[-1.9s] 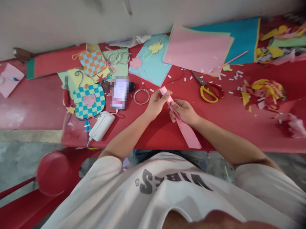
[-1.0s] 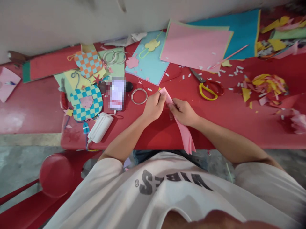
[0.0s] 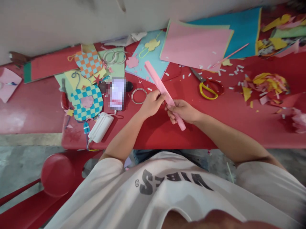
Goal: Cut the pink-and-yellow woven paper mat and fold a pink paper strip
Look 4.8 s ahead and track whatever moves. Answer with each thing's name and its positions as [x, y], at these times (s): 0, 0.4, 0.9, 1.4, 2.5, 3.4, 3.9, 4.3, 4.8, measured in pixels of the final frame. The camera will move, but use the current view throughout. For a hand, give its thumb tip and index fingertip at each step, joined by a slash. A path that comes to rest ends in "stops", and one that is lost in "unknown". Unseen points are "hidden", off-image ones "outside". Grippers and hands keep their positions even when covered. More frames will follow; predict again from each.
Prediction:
folded pink paper strip: [165, 95] [160, 89] [150, 77] [140, 72] [151, 69] [173, 72] [176, 71] [177, 72] [175, 76]
left hand: [168, 92]/[162, 101] [170, 94]/[168, 95] [167, 94]/[166, 94] [171, 98]/[170, 96] [175, 98]/[170, 104] [177, 102]/[169, 110] [177, 101]/[168, 108] [176, 101]/[167, 107] [175, 98]/[168, 106]
right hand: [165, 107]/[167, 109] [166, 106]/[167, 109] [166, 105]/[166, 112] [168, 100]/[170, 109] [172, 100]/[176, 112] [175, 102]/[177, 114] [177, 99]/[181, 112] stops

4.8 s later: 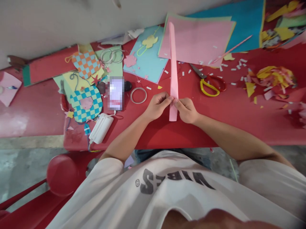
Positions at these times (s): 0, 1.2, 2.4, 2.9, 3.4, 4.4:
folded pink paper strip: [174, 74] [174, 77] [180, 74] [183, 74] [182, 76] [181, 84]
right hand: [174, 99]/[181, 111] [175, 97]/[180, 108] [173, 98]/[177, 109] [174, 97]/[177, 110] [175, 96]/[178, 108] [178, 94]/[180, 106]

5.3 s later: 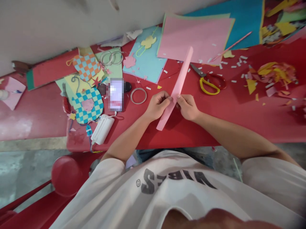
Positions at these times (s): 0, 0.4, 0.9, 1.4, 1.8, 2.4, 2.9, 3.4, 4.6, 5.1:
folded pink paper strip: [177, 88] [177, 92] [175, 96] [173, 101] [172, 106] [169, 117] [168, 120] [167, 121] [169, 125] [173, 120]
left hand: [173, 97]/[167, 103] [174, 97]/[168, 103] [174, 97]/[169, 102] [175, 98]/[168, 102] [175, 99]/[169, 103] [172, 96]/[168, 100] [173, 103]/[175, 100] [172, 99]/[173, 101] [176, 105]/[166, 105] [174, 98]/[164, 104]
right hand: [177, 94]/[180, 108] [177, 95]/[181, 109] [176, 95]/[180, 108] [176, 98]/[181, 108] [178, 96]/[181, 106] [173, 102]/[177, 111] [170, 108]/[176, 113] [170, 107]/[172, 109] [174, 100]/[179, 105] [173, 97]/[179, 105]

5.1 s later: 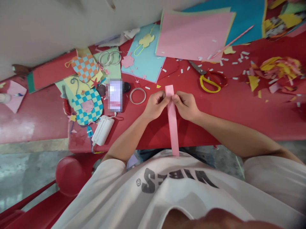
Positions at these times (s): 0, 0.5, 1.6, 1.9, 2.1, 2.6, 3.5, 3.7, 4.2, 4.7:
folded pink paper strip: [173, 120] [174, 116] [177, 106] [169, 104] stops
left hand: [173, 98]/[164, 104] [174, 99]/[164, 104] [176, 101]/[168, 98] [171, 94]/[161, 89] [170, 93]/[162, 88] [169, 92]/[162, 97] [171, 94]/[168, 94] stops
right hand: [172, 97]/[178, 104] [174, 94]/[179, 102] [172, 92]/[177, 96] [170, 97]/[175, 102] [164, 105]/[173, 105] [166, 100]/[172, 100] [170, 95]/[176, 98] stops

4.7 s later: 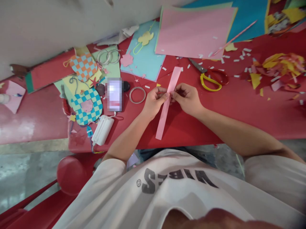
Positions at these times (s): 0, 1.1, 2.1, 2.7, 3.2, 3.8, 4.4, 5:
left hand: [171, 92]/[167, 93] [172, 93]/[167, 98] [168, 95]/[164, 100] stops

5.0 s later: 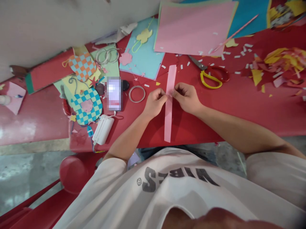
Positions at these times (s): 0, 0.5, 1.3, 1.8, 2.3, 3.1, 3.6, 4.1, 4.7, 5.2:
folded pink paper strip: [169, 103] [170, 103] [171, 102] [172, 102] [172, 100] [174, 103] [174, 100] [174, 97] [173, 97] [174, 94]
left hand: [168, 96]/[162, 100] [169, 96]/[163, 100] [173, 93]/[164, 100] [175, 95]/[165, 100] [176, 97]/[165, 102] [177, 99]/[165, 103] [178, 99]/[167, 104] [177, 97]/[167, 102] [175, 95]/[167, 101] [173, 99]/[169, 102]
right hand: [168, 91]/[176, 96] [168, 91]/[177, 96] [169, 90]/[177, 96] [171, 88]/[178, 96] [172, 87]/[178, 96] [173, 86]/[178, 95] [173, 86]/[178, 95] [172, 87]/[178, 96] [170, 89]/[175, 96] [173, 87]/[179, 95]

